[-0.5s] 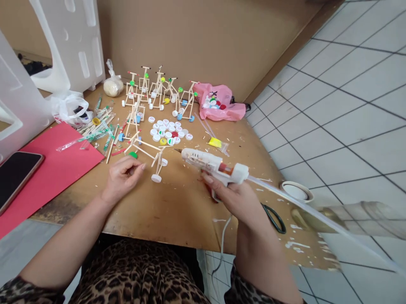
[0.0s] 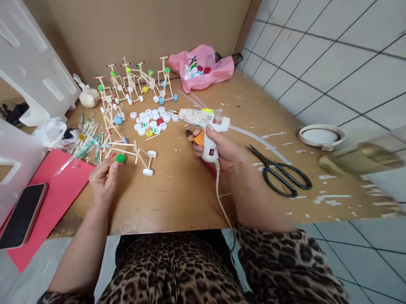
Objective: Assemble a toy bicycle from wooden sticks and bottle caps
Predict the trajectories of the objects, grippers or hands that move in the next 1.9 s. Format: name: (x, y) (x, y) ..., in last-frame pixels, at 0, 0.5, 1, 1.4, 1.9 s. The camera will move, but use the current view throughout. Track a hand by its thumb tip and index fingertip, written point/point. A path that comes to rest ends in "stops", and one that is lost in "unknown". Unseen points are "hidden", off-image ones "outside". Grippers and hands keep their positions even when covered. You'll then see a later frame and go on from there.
white hot glue gun: (206, 124) (210, 126) (213, 125) (190, 117) (202, 146)
left hand: (118, 161)/(121, 169) (113, 162)/(117, 173) (114, 164)/(117, 174) (123, 168)/(124, 178) (135, 170)/(136, 177)
right hand: (200, 123)/(195, 134) (199, 124)/(200, 132) (204, 133)/(206, 130) (180, 144)/(183, 143) (191, 165)/(191, 157)

